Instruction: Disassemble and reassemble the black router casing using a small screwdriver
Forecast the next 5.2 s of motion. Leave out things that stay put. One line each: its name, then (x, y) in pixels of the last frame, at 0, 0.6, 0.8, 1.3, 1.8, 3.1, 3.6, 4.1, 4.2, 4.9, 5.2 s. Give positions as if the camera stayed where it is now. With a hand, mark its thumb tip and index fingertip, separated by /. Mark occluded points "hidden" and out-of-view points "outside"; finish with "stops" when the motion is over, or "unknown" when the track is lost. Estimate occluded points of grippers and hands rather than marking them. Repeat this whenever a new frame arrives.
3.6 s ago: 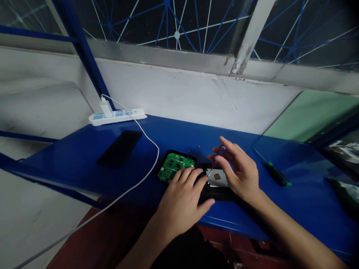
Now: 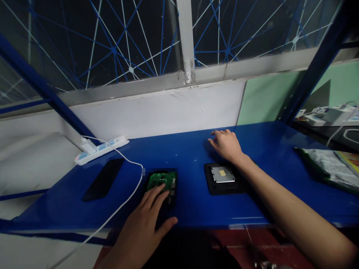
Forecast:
green circuit board: (160, 185) (189, 181) (188, 182) (187, 182) (187, 180) (187, 167) (186, 161) stops
black router casing tray: (161, 187) (189, 182) (188, 183) (187, 183) (188, 183) (186, 188) stops
left hand: (173, 215)/(169, 192) (201, 204)/(195, 180) (185, 201)/(183, 171) (184, 205)/(181, 163) (183, 207)/(182, 164) (182, 198)/(173, 149) (181, 177)/(178, 144) (182, 176)/(175, 145) (182, 176)/(176, 145) stops
right hand: (210, 139)/(212, 135) (199, 148)/(202, 144) (194, 168)/(198, 160) (200, 203)/(202, 179) (201, 202)/(200, 175) (206, 172)/(192, 145) (205, 168)/(192, 141) (199, 175)/(190, 140) stops

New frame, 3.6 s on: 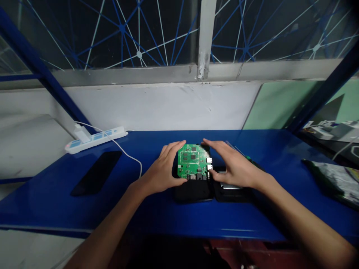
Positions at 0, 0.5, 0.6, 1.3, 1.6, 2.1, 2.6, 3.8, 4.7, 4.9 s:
left hand: (186, 178)/(187, 143) (187, 177)/(183, 143) (187, 177)/(184, 143) (186, 178)/(185, 148) (186, 177)/(185, 147) (194, 176)/(200, 144) (205, 189)/(190, 138) (184, 178)/(180, 144) (185, 178)/(180, 149) (187, 177)/(187, 147)
right hand: (213, 171)/(202, 141) (206, 179)/(201, 139) (206, 178)/(201, 139) (206, 179)/(201, 140) (205, 179)/(201, 139) (202, 181)/(202, 138) (201, 193)/(206, 136) (204, 179)/(206, 135) stops

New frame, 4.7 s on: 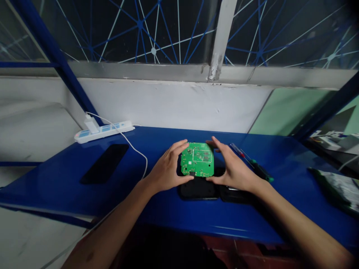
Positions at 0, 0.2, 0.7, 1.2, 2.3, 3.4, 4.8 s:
green circuit board: (197, 159) (199, 158) (204, 161) (207, 159) (199, 165) (194, 166) (195, 173)
black router casing tray: (198, 188) (198, 188) (198, 188) (198, 188) (198, 188) (198, 188) (194, 181)
left hand: (191, 176)/(190, 146) (193, 174)/(197, 145) (199, 179)/(208, 147) (210, 187)/(199, 136) (195, 181)/(196, 147) (192, 182)/(195, 147) (186, 199)/(179, 153)
right hand: (210, 178)/(213, 137) (210, 177)/(212, 138) (209, 189)/(221, 133) (207, 187)/(215, 137) (208, 182)/(211, 139) (215, 172)/(206, 143) (215, 180)/(206, 151)

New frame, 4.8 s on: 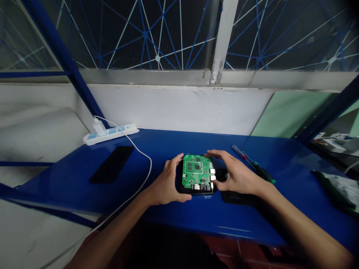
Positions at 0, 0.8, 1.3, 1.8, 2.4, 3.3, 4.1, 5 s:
green circuit board: (197, 173) (202, 179) (198, 182) (196, 187) stops
black router casing tray: (196, 182) (199, 182) (198, 183) (196, 183) (197, 186) (197, 190) stops
black router cover with metal plate and label: (238, 197) (238, 197) (238, 197) (236, 186) (242, 177) (198, 159) (197, 162) (197, 158)
left hand: (189, 199)/(182, 154) (190, 202)/(188, 162) (191, 204)/(192, 176) (191, 203)/(193, 175) (196, 207)/(195, 173) (199, 182)/(200, 142) (196, 182)/(196, 146) (203, 182)/(198, 135)
right hand: (217, 181)/(208, 153) (215, 181)/(204, 155) (213, 174)/(204, 155) (247, 196)/(235, 163) (255, 194)/(255, 144) (208, 177)/(221, 137) (208, 182)/(216, 139) (202, 190)/(220, 140)

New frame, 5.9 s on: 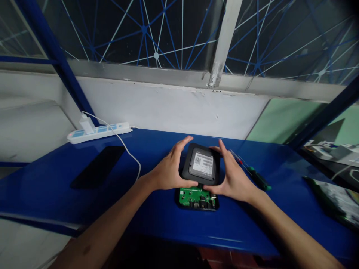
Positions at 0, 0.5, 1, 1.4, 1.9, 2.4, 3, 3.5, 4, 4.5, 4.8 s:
black router casing tray: (197, 200) (197, 200) (197, 200) (197, 200) (197, 200) (197, 200) (195, 204) (197, 206) (198, 208) (204, 211) (204, 211)
black router cover with metal plate and label: (202, 164) (200, 167) (200, 167) (200, 174) (199, 185) (198, 187) (198, 188) (198, 189) (197, 188) (199, 192) (199, 192)
left hand: (195, 186)/(191, 138) (194, 186)/(200, 148) (195, 185)/(201, 152) (194, 199)/(198, 153) (194, 212)/(199, 166) (195, 217)/(199, 171) (194, 218)/(194, 175) (197, 220)/(194, 175) (196, 217)/(194, 175) (202, 221)/(196, 178) (204, 222)/(196, 178)
right hand: (206, 187)/(221, 140) (206, 187)/(218, 142) (207, 185)/(218, 143) (207, 199)/(211, 146) (208, 212)/(201, 157) (209, 220)/(199, 163) (207, 215)/(200, 164) (206, 215)/(198, 166) (208, 211)/(198, 166) (228, 152)/(228, 152) (222, 137)/(224, 132)

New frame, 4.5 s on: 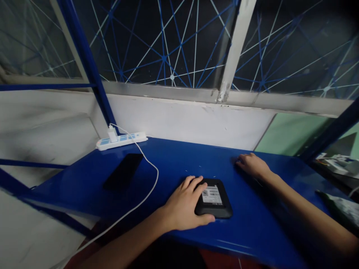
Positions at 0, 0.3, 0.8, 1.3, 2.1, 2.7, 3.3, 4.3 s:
small screwdriver with clear and red handle: hidden (234, 152) (216, 157) (216, 158) (231, 168) (230, 169) (231, 168) (214, 164)
left hand: (216, 225)/(208, 185) (218, 226)/(208, 186) (219, 225)/(209, 186) (217, 223)/(208, 186) (209, 220)/(208, 189) (209, 219)/(209, 189) (208, 218)/(208, 190) (211, 221)/(209, 189)
right hand: (237, 162)/(237, 162) (231, 148)/(233, 143) (219, 155)/(225, 153) (224, 153)/(230, 150) (242, 154)/(239, 155) (239, 156)/(237, 156) (241, 155)/(238, 154) (228, 163)/(230, 162)

